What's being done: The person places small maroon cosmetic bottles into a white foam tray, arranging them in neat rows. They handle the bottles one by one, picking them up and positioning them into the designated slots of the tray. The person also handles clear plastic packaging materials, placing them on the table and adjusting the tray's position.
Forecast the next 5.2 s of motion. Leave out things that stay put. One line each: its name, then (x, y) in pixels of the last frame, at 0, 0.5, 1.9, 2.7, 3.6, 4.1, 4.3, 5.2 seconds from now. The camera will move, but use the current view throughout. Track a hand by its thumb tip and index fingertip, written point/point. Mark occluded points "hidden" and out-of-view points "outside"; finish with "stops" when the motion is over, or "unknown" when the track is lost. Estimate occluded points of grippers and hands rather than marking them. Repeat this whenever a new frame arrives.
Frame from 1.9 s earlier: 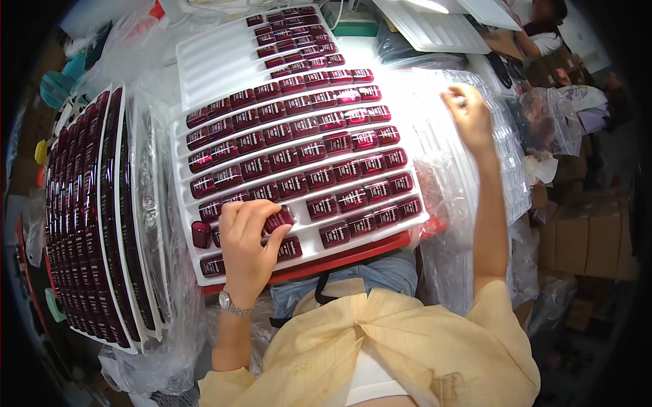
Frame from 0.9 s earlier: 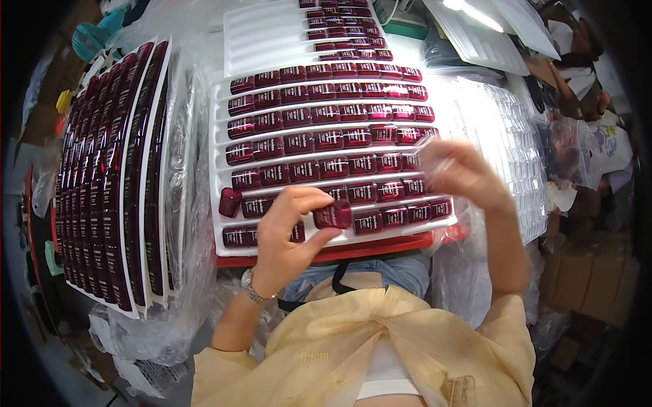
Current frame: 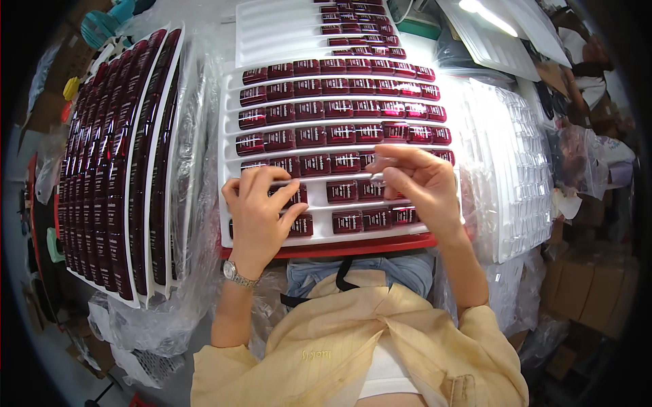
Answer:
small maroon bottle: (293, 192) (308, 194) (287, 196) stops
small maroon bottle: hidden hidden (354, 255) (322, 223) stops
small maroon bottle: (265, 197) (265, 197) (265, 197) (266, 193) (290, 194) (253, 188) (289, 188) (257, 198)
left hand: (300, 209)/(295, 183) (310, 207)/(302, 184) (348, 276)/(354, 238) (285, 216)/(278, 196) (291, 207)/(286, 185) (263, 203)/(250, 177) (291, 204)/(278, 174) (291, 250)/(276, 224)
right hand: (388, 171)/(379, 148) (454, 139)/(461, 114) (419, 250)/(399, 216) (534, 128)/(538, 127) (513, 82)/(522, 80) (508, 84)/(504, 84) (432, 101)/(426, 102) (303, 234)/(296, 195)

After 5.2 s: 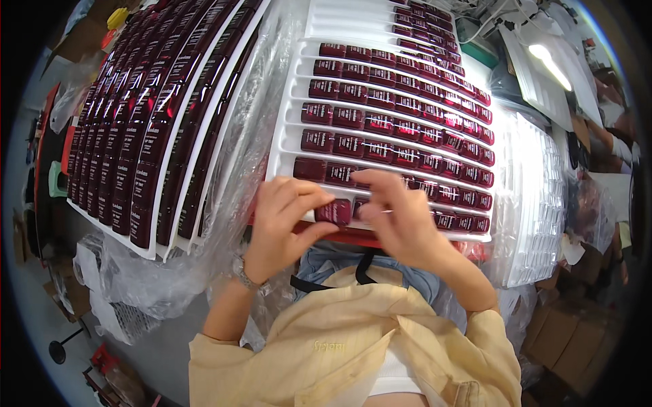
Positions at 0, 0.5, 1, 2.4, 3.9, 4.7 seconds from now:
white tray full of maroon bottles: (134, 117) (134, 117) (134, 117) (161, 112) (392, 134) (397, 150)
small maroon bottle: hidden hidden (304, 201) (324, 199) hidden hidden
left hand: (333, 230)/(327, 200) (336, 222)/(338, 199) (306, 215)/(302, 186) (70, 192)/(81, 178) (319, 25)/(311, 27) (245, 204)/(247, 180)
right hand: (357, 215)/(358, 174) (546, 179)/(559, 174) (546, 184)/(542, 179) outside (496, 210)/(501, 208) (508, 228)/(512, 217)

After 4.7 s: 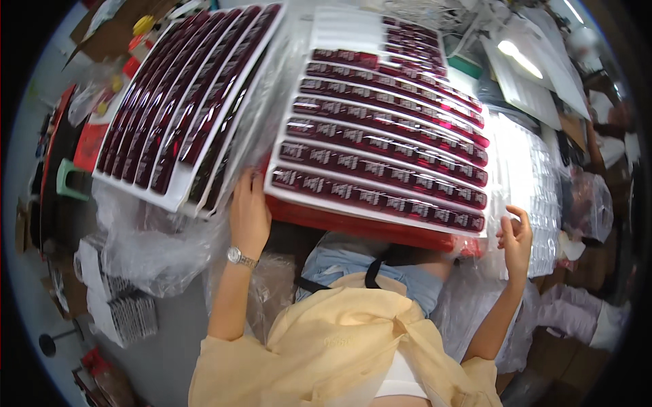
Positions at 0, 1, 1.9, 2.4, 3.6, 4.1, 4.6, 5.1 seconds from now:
small maroon bottle: hidden (465, 117) (462, 114) (459, 112) (461, 112) (451, 80) (368, 22) (372, 22)
small maroon bottle: hidden (465, 135) (461, 119) (478, 128) (471, 119) (462, 87) (410, 51) (373, 32)
small maroon bottle: hidden (490, 131) (490, 131) hidden (505, 124) (490, 90) (422, 54) (377, 39)
left hand: (253, 193)/(258, 172) (371, 175)/(366, 153) (472, 117)/(476, 107) (501, 129)/(496, 115) (490, 131)/(489, 111) (477, 95)/(473, 77) (366, 22)/(367, 15) (381, 33)/(360, 15)
right hand: (501, 219)/(504, 211) (534, 157)/(536, 150) (531, 143)/(535, 140) (516, 116)/(516, 111) (544, 149)/(536, 143) (516, 116)/(501, 119) (487, 167)/(486, 171) (487, 166)/(486, 170)

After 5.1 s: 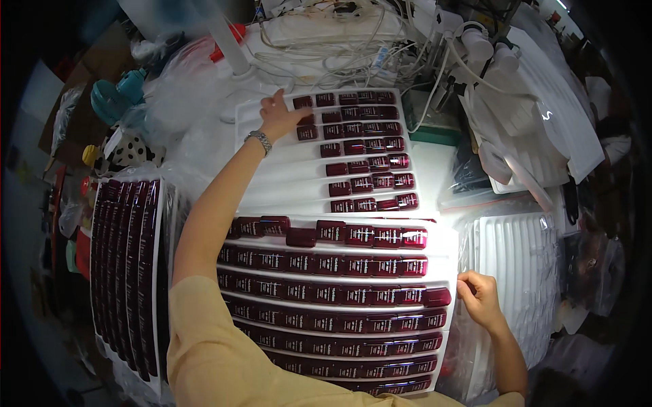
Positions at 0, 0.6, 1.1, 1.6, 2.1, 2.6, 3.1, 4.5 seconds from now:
small maroon bottle: (303, 103) (307, 100) (355, 144) (355, 144) hidden hidden hidden hidden
small maroon bottle: (437, 297) (437, 297) (441, 296) (451, 308) (448, 339) (411, 305) (411, 264) hidden
left hand: (314, 117)/(289, 94) (319, 96)/(299, 94) (428, 298)/(435, 281) (440, 312)/(455, 285) (446, 337)/(456, 301) (408, 294)/(424, 283) (412, 264)/(417, 239) (457, 379)/(456, 366)
right hand: (459, 283)/(458, 286) (553, 272)/(546, 271) (535, 276)/(543, 269) (533, 275)/(541, 258) (437, 373)/(475, 343) (493, 277)/(499, 263) (515, 288)/(518, 272) (379, 375)/(378, 374)

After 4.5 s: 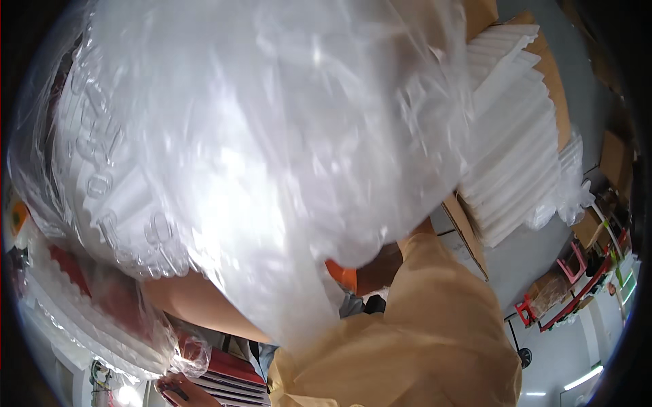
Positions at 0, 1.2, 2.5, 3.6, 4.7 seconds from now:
small maroon bottle: hidden (300, 324) (158, 346) (207, 400) (170, 371)
clear plastic cap: hidden (348, 282) (160, 402) outside hidden
left hand: (163, 389)/(160, 378) (330, 338)/(307, 326) (159, 383)/(151, 375) outside (170, 372)/(169, 373)
right hand: (355, 140)/(359, 137) (344, 320)/(349, 301) outside outside/(148, 399) (146, 377)/(145, 370)

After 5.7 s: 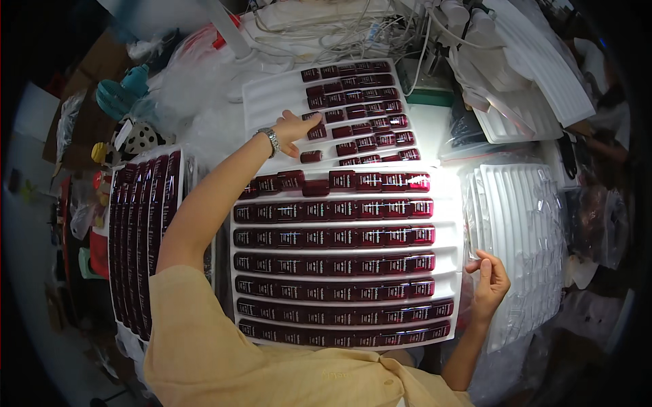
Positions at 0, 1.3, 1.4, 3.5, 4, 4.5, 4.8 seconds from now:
small maroon bottle: (441, 307) (455, 303) (458, 302) hidden hidden hidden hidden
small maroon bottle: (438, 330) (438, 330) (438, 330) (438, 330) (442, 324) (443, 313) (444, 303)
clear plastic cap: hidden hidden hidden hidden hidden (511, 272) (466, 309)
left hand: (332, 123)/(303, 119) (441, 312)/(438, 299) (455, 310)/(462, 294) (431, 303)/(429, 292) (431, 328)/(434, 320) (435, 330)/(442, 322) (436, 314)/(450, 296)
right hand: (485, 259)/(478, 253) (548, 266)/(553, 259) (513, 295)/(517, 281) (522, 289)/(530, 282) (523, 283)/(528, 281) (519, 279)/(521, 267) (474, 314)/(475, 301)

